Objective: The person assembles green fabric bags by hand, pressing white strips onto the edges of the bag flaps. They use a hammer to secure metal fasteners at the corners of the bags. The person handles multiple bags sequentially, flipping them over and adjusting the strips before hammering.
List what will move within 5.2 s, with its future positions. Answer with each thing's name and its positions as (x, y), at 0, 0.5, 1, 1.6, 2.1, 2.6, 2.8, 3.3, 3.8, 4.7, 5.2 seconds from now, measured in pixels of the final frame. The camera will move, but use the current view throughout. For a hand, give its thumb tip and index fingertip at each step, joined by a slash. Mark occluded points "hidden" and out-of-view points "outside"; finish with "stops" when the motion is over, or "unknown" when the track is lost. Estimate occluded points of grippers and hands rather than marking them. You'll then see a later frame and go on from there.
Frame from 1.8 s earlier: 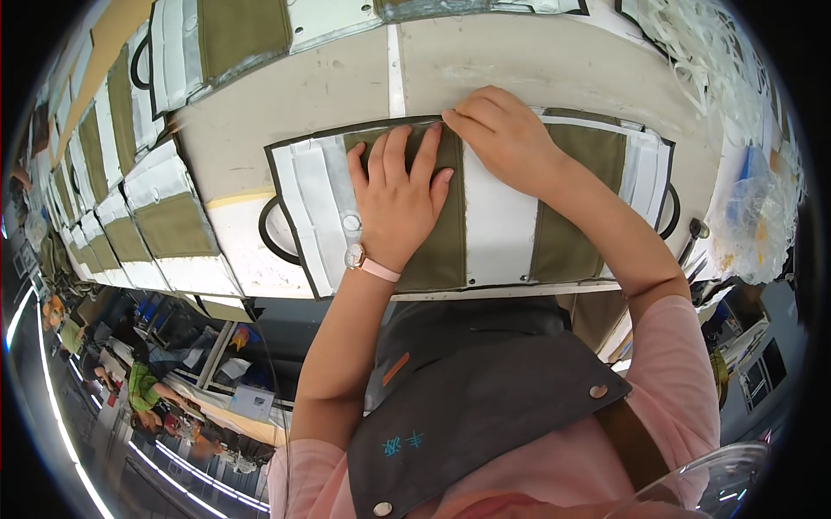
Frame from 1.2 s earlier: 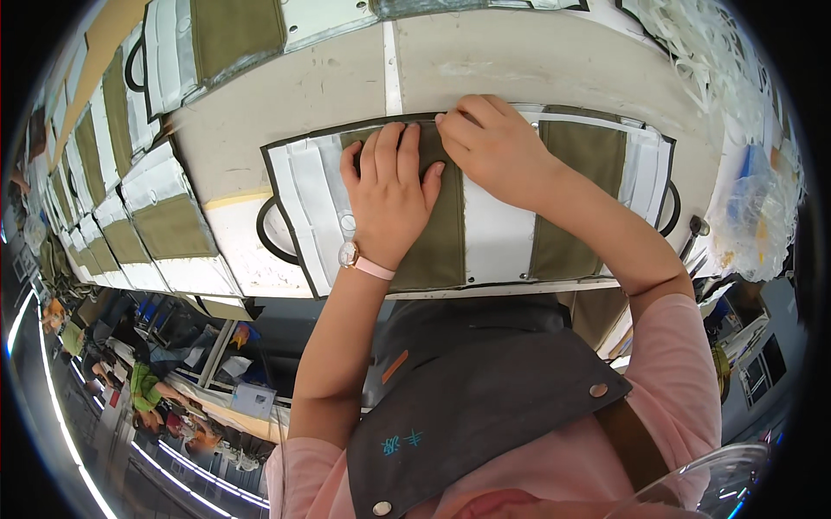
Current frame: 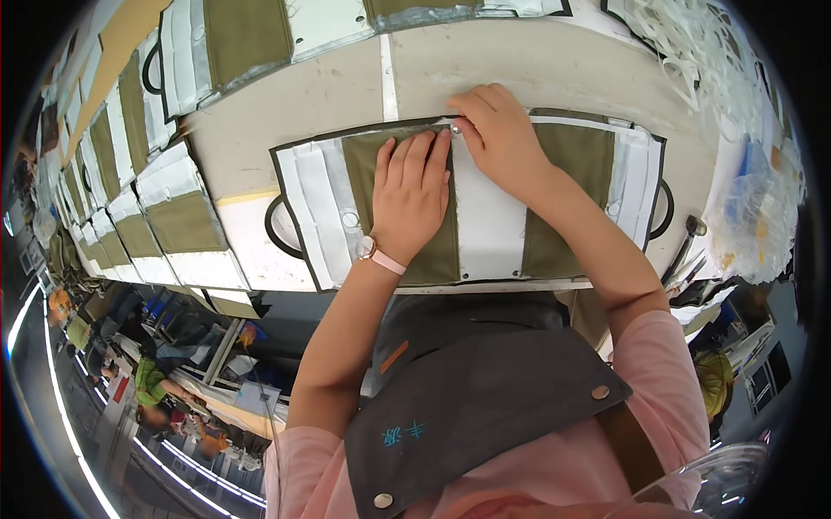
left hand: (441, 174)/(446, 133) (435, 151)/(441, 115) (428, 162)/(436, 128) (456, 161)/(460, 120) (476, 160)/(481, 120) (498, 149)/(505, 113) (486, 145)/(505, 118) (511, 160)/(528, 131) (510, 152)/(521, 118) (529, 173)/(541, 138) (528, 172)/(535, 132)
right hand: (464, 124)/(453, 109) (471, 139)/(456, 127) (473, 139)/(462, 127) (502, 135)/(487, 116) (526, 136)/(512, 122) (533, 143)/(519, 126) (535, 141)/(524, 131) (552, 124)/(548, 113) (539, 149)/(533, 140) (556, 149)/(552, 138) (563, 164)/(561, 153)

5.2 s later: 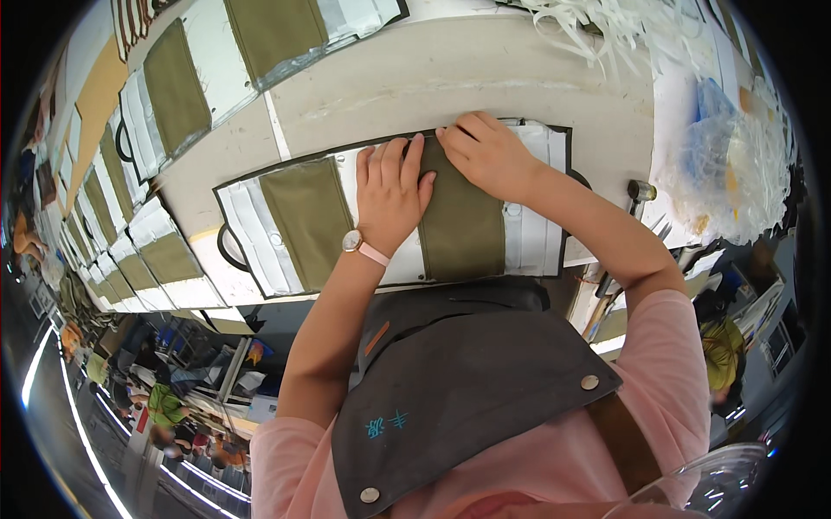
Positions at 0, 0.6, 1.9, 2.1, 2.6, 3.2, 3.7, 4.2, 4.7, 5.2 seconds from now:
left hand: (429, 173)/(421, 136) (430, 177)/(432, 145) (444, 177)/(437, 139) (445, 178)/(433, 139) (443, 176)/(435, 137) (440, 174)/(435, 136) (431, 169)/(424, 132) (443, 173)/(443, 136) (461, 172)/(460, 134) (450, 173)/(438, 132)
right hand: (461, 159)/(456, 149) (482, 134)/(469, 117) (467, 140)/(462, 128) (465, 138)/(462, 128) (472, 131)/(473, 126) (460, 126)/(452, 118) (466, 150)/(455, 137) (486, 132)/(480, 122) (477, 130)/(475, 123) (481, 155)/(476, 148)

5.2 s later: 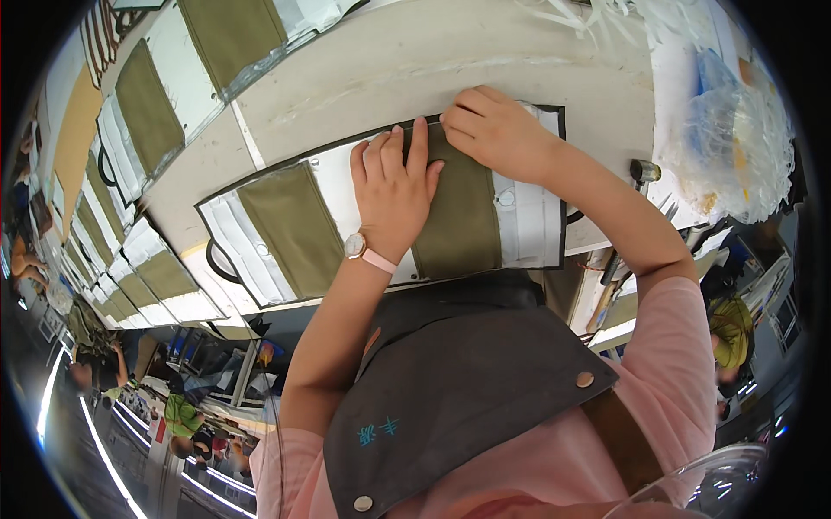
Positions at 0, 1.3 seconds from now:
left hand: (436, 164)/(417, 122) (459, 156)/(464, 119)
right hand: (467, 142)/(461, 135) (478, 113)/(475, 109)

